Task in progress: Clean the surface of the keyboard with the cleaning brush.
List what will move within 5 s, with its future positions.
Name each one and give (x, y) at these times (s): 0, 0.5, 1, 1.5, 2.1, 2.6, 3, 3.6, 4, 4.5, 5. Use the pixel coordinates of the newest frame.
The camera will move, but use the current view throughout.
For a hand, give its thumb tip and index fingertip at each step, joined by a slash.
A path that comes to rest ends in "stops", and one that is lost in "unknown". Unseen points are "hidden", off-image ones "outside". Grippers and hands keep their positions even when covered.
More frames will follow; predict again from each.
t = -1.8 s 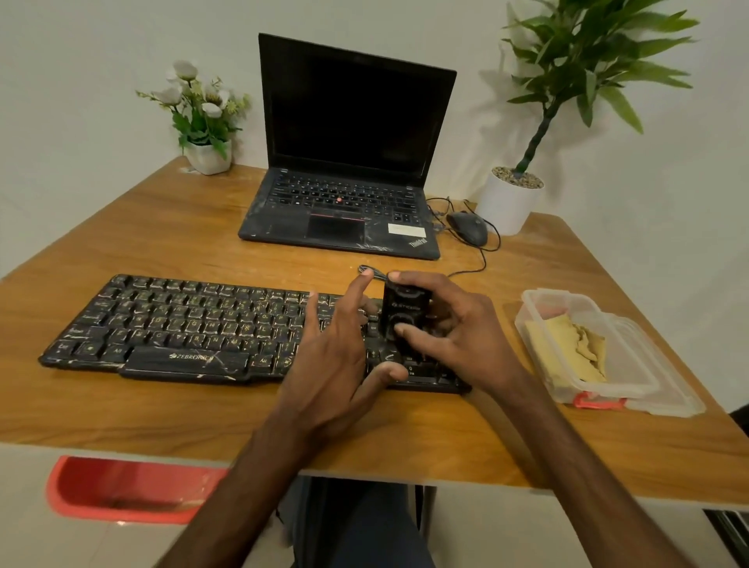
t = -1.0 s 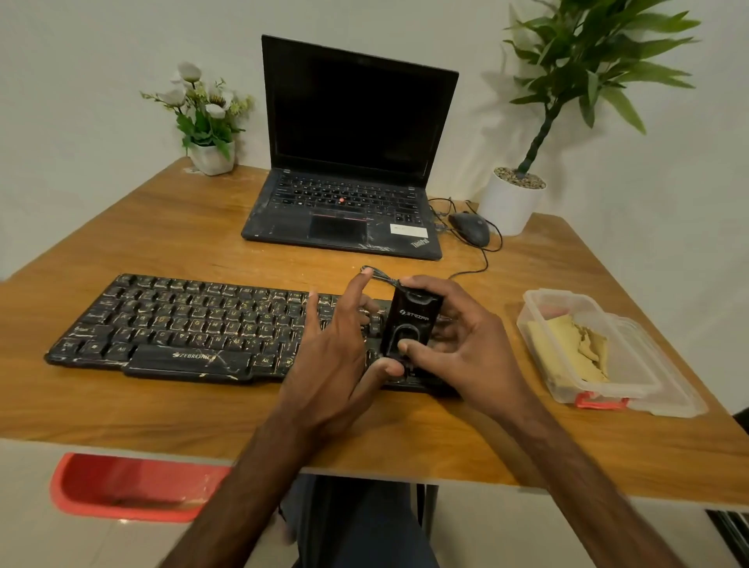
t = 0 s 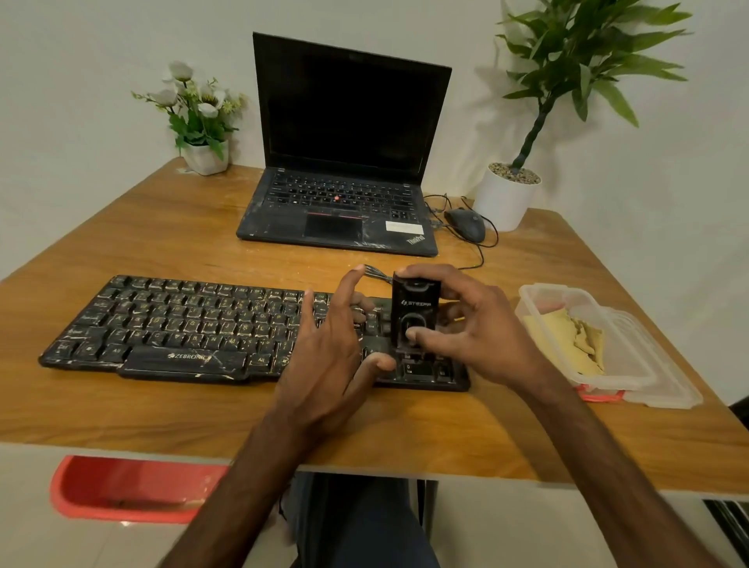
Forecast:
black cleaning brush: (414, 310) (387, 331) (387, 313) (361, 320) (355, 330) (378, 301) (394, 298) (370, 300) (368, 273) (409, 271) (402, 273)
black external keyboard: (258, 333) (258, 333) (258, 333) (258, 333) (258, 333) (258, 333) (258, 333) (264, 329) (263, 328) (269, 343) (271, 344)
left hand: (394, 344)/(363, 266) (348, 328)/(329, 249) (336, 315)/(311, 249) (332, 300)/(311, 251) (324, 304)/(312, 252) (315, 302)/(313, 253) (315, 303)/(314, 254) (346, 361)/(313, 269) (366, 380)/(345, 259) (373, 393)/(343, 263) (353, 394)/(335, 256)
right hand: (410, 332)/(404, 269) (383, 352)/(377, 289) (379, 333)/(376, 271) (356, 335)/(349, 274) (354, 346)/(341, 284) (370, 321)/(366, 259) (387, 315)/(386, 255) (365, 320)/(364, 262) (365, 288)/(362, 231) (399, 286)/(402, 229) (396, 290)/(395, 235)

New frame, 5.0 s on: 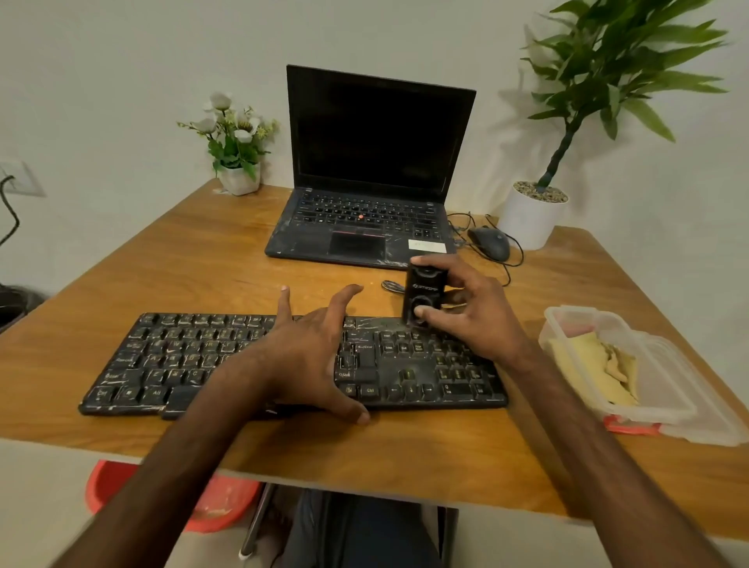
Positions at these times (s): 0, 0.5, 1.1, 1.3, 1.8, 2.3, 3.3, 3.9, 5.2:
black cleaning brush: (424, 294) (373, 300) (414, 285) (395, 301) (406, 286) (393, 298) (384, 291) (387, 289) (400, 337)
left hand: (373, 414)/(358, 276) (373, 414)/(353, 273) (371, 414)/(352, 274) (371, 414)/(354, 275) (372, 415)/(359, 274) (373, 415)/(357, 276) (381, 414)/(353, 271) (381, 415)/(356, 271) (388, 414)/(360, 271)
right hand: (418, 310)/(417, 256) (369, 316)/(366, 263) (404, 302)/(415, 245) (392, 317)/(391, 259) (398, 300)/(402, 243) (385, 312)/(396, 249) (378, 300)/(387, 249) (376, 303)/(391, 247) (391, 357)/(390, 296)

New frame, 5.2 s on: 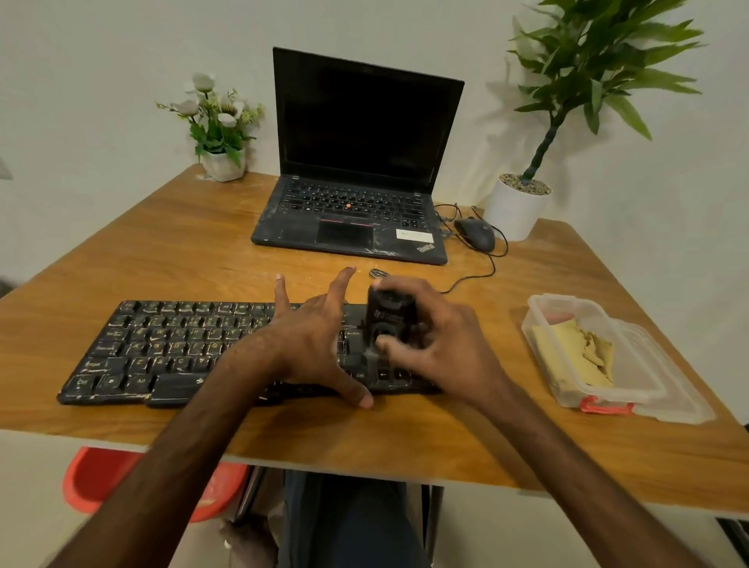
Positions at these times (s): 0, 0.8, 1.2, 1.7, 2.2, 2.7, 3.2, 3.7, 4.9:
black cleaning brush: (390, 322) (474, 311) (467, 330) (474, 348) (472, 340) (445, 286) (434, 305) (423, 295) (426, 274)
left hand: (377, 397)/(350, 258) (377, 396)/(353, 262) (377, 396)/(354, 266) (375, 401)/(364, 265) stops
right hand: (380, 342)/(380, 282) (457, 334)/(471, 276) (451, 348)/(467, 288) (454, 366)/(481, 304) (453, 358)/(473, 299) (431, 303)/(449, 249) (425, 323)/(430, 264) (414, 312)/(416, 256) (417, 290)/(423, 236)

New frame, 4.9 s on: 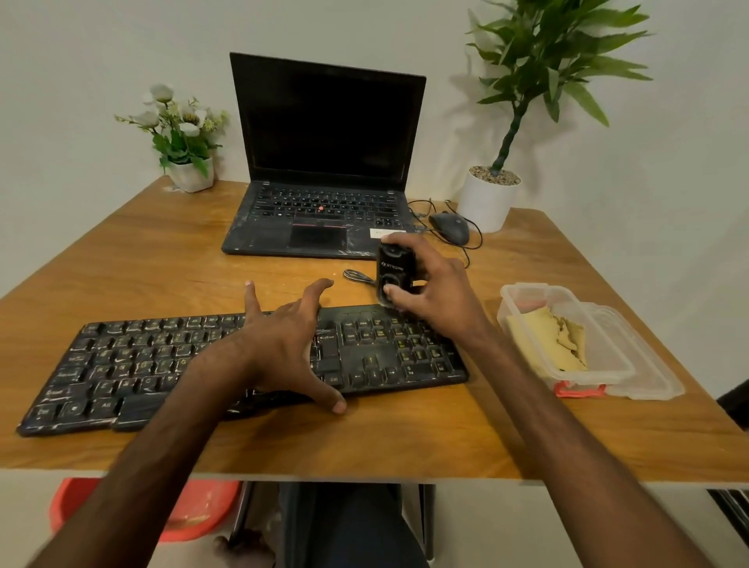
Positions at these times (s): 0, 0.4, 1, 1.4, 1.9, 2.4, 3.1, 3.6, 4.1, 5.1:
black cleaning brush: (396, 273) (371, 273) (347, 280) (338, 281) (450, 277) (433, 286) (448, 345) (460, 330) (437, 312) (383, 332)
left hand: (350, 402)/(329, 271) (353, 402)/(327, 264) (352, 399)/(318, 261) (351, 397)/(309, 259) (351, 400)/(318, 262) (356, 403)/(336, 266) (363, 404)/(346, 267) (364, 404)/(344, 271) stops
right hand: (388, 290)/(389, 235) (359, 286)/(365, 232) (339, 294)/(339, 237) (330, 294)/(333, 238) (436, 293)/(446, 241) (425, 304)/(437, 248) (433, 362)/(452, 303) (440, 350)/(460, 295) (426, 328)/(435, 272) (371, 348)/(381, 288)

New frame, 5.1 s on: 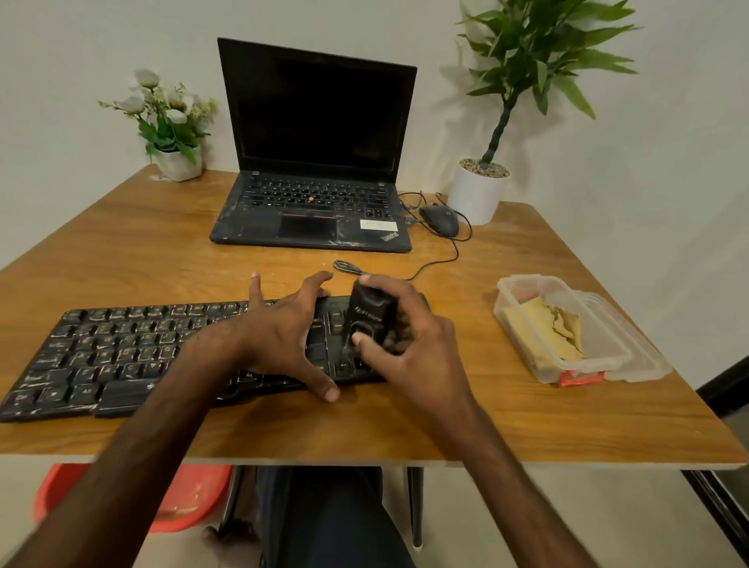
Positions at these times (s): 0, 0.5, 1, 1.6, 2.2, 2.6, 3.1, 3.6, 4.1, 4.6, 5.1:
black cleaning brush: (370, 317) (382, 313) (338, 341) (312, 342) (300, 344) (304, 363) (317, 343) (300, 332) (282, 350) (292, 332) (292, 318)
left hand: (343, 393)/(329, 263) (338, 388)/(318, 263) (311, 403)/(298, 266) (316, 405)/(302, 268) (273, 394)/(250, 324) (271, 387)/(247, 327) (266, 388)/(248, 357) (264, 389)/(245, 367) stops
right hand: (358, 333)/(368, 274) (368, 328)/(377, 268) (329, 360)/(333, 293) (307, 358)/(305, 292) (294, 367)/(292, 300) (300, 390)/(288, 321) (314, 365)/(310, 299) (296, 357)/(285, 290) (281, 372)/(264, 305) (293, 349)/(282, 288) (291, 334)/(278, 275)

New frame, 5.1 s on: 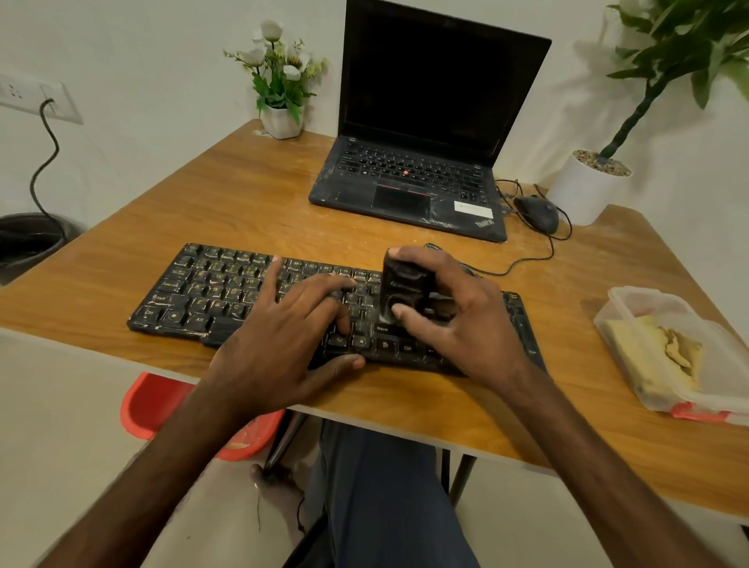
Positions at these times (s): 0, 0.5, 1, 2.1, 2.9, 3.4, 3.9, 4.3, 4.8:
black cleaning brush: (405, 290) (384, 320) (439, 263) (407, 264) (445, 249) (396, 245) (399, 237) (404, 236) (390, 247)
right hand: (397, 306)/(401, 244) (380, 340)/(380, 275) (426, 280)/(435, 222) (400, 285)/(406, 223) (432, 266)/(439, 208) (390, 264)/(395, 205) (392, 253)/(388, 196) (398, 253)/(399, 196) (384, 264)/(385, 206)

